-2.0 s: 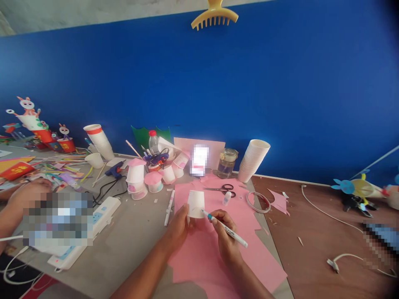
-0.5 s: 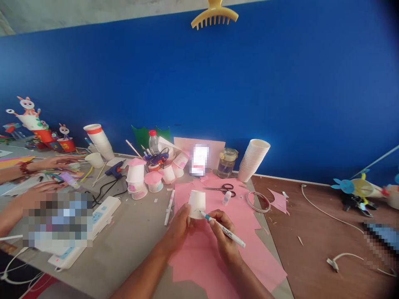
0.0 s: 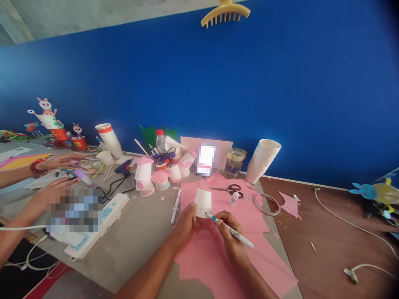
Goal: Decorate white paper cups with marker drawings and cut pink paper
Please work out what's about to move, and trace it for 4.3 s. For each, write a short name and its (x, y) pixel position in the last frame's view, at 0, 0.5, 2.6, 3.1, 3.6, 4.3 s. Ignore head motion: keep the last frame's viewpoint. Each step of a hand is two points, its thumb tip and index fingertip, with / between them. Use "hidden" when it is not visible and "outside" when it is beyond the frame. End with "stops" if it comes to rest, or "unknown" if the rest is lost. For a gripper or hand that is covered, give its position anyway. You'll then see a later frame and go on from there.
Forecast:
white marker with teal band: (231, 230) (234, 229) (227, 231) (226, 234) (224, 236) (228, 231)

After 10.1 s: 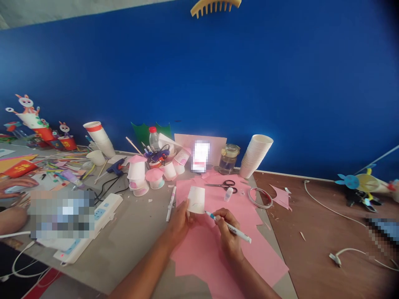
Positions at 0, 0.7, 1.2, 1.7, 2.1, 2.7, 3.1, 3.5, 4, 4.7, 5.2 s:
white marker with teal band: (229, 227) (227, 226) (225, 222) (218, 223) (219, 220) (220, 218) (220, 219) (228, 220) stops
right hand: (217, 216)/(214, 219) (217, 214)/(214, 217) (218, 214)/(215, 203) (210, 217)/(207, 205) (210, 215)/(209, 202) (212, 213)/(211, 201) (213, 213)/(211, 203) (219, 213)/(216, 203) (220, 213)/(217, 202) (219, 210)/(213, 207) (218, 212)/(212, 209)

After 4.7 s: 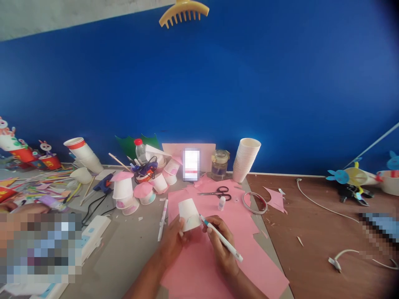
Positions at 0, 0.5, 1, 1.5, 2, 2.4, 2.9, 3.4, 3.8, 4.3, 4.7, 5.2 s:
left hand: (184, 216)/(189, 226) (183, 216)/(189, 227) (183, 215)/(188, 227) (183, 215)/(188, 228) (181, 215)/(187, 230) (181, 214)/(182, 233) (181, 214)/(184, 231) (182, 213)/(185, 230) (180, 213)/(183, 231) (181, 213)/(184, 231) stops
right hand: (211, 227)/(205, 223) (210, 229)/(204, 225) (208, 230)/(204, 227) (208, 231)/(203, 230) stops

